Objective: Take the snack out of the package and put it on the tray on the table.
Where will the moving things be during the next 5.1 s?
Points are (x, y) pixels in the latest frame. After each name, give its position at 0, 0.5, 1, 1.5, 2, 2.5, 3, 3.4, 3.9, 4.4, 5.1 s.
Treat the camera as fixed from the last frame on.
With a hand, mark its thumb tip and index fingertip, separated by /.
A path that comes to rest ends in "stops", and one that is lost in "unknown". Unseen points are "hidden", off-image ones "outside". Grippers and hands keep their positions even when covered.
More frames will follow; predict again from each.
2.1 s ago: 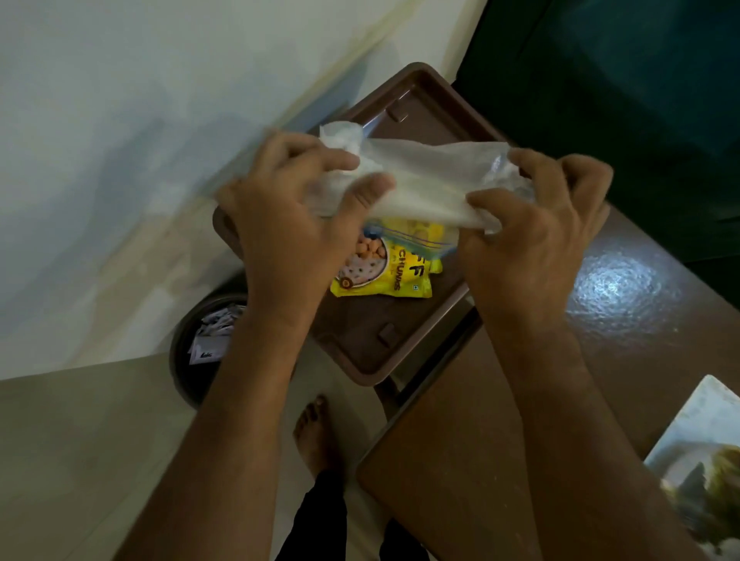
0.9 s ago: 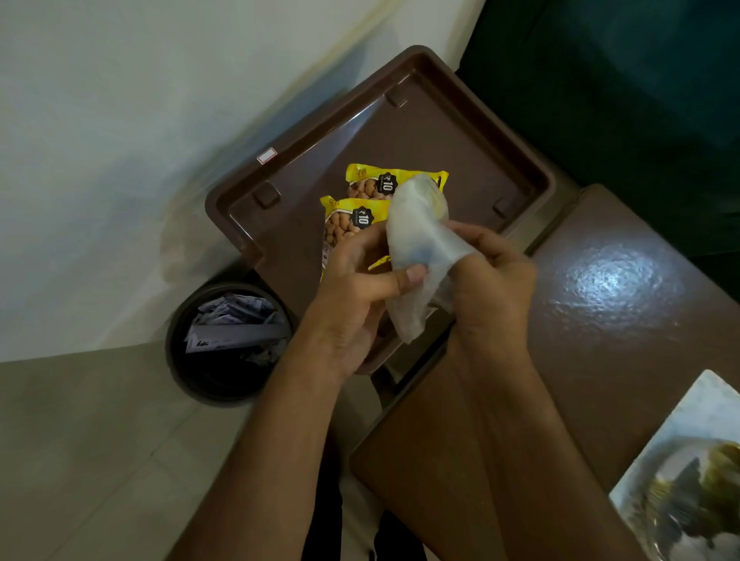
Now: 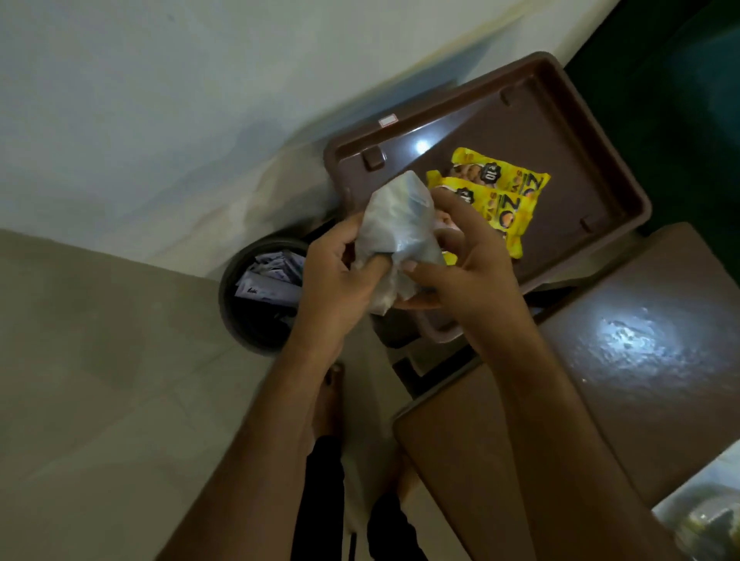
translucent white plastic bag: (397, 235) (286, 260) (291, 295) (295, 302) (308, 311) stops
yellow Zoff soya chunks packet: (472, 208) (472, 208) (472, 208) (472, 208) (472, 208) (472, 208) (484, 228) (456, 203) (443, 189) (448, 203) (426, 206)
yellow Zoff soya chunks packet: (506, 191) (506, 191) (506, 191) (506, 191) (506, 191) (506, 191) (506, 191) (506, 191) (506, 191) (506, 191) (488, 204)
left hand: (395, 245)/(396, 215) (266, 283)/(263, 283) (270, 312)/(265, 302) (278, 315)/(269, 299) (300, 283)/(293, 254) (418, 227)/(414, 186) (483, 229)/(492, 169) (448, 208)/(443, 197) (431, 226)/(425, 128) (429, 240)/(444, 160) (405, 243)/(427, 161)
right hand: (407, 263)/(419, 190) (297, 278)/(292, 258) (287, 304)/(296, 297) (314, 326)/(308, 294) (291, 297)/(296, 260) (438, 246)/(441, 213) (495, 261)/(507, 226) (493, 223)/(529, 211) (470, 200)/(500, 168) (508, 181)/(486, 190) (489, 190)/(514, 194)

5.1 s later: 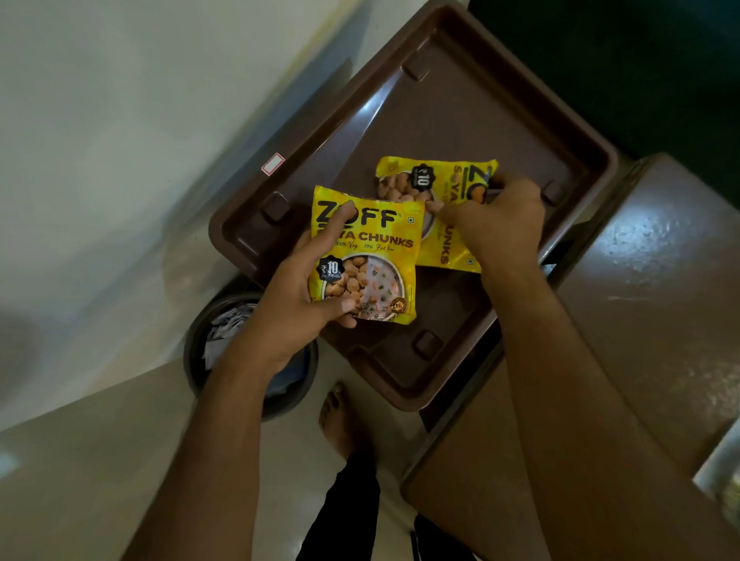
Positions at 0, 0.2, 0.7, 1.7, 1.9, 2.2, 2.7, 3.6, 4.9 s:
yellow Zoff soya chunks packet: (367, 254) (365, 247) (354, 248) (354, 235) (356, 236) (352, 248) (339, 251) (724, 434) outside
yellow Zoff soya chunks packet: (439, 211) (490, 177) (435, 204) (463, 241) (472, 244) (468, 245) (483, 261) outside outside
left hand: (358, 301)/(349, 204) (356, 288)/(339, 188) (332, 233)/(337, 203) (348, 223)/(323, 198) (373, 252)/(321, 194) (377, 264)/(337, 221) (347, 242)/(336, 216) outside outside
right hand: (434, 201)/(465, 192) (480, 169)/(517, 160) (452, 192)/(482, 158) (480, 239)/(479, 191) (457, 238)/(489, 205) (445, 258)/(515, 186) (477, 260)/(564, 195) outside outside

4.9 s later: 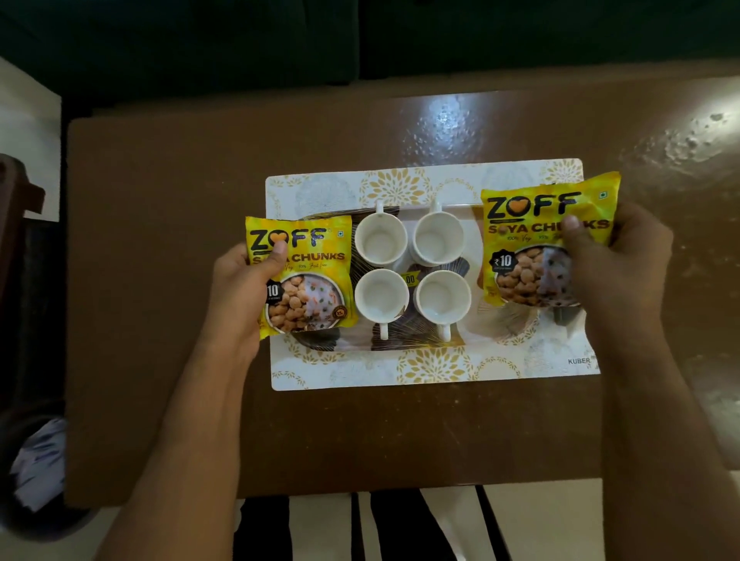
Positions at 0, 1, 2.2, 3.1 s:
yellow Zoff soya chunks packet: (543, 243) (499, 263) (486, 263) (483, 266)
left hand: (286, 245)/(291, 245) (307, 258)/(285, 251) (300, 265)/(277, 259) (296, 268)/(274, 259)
right hand: (568, 216)/(561, 218) (513, 253)/(555, 221) (493, 261)/(531, 231) (491, 263)/(530, 234)

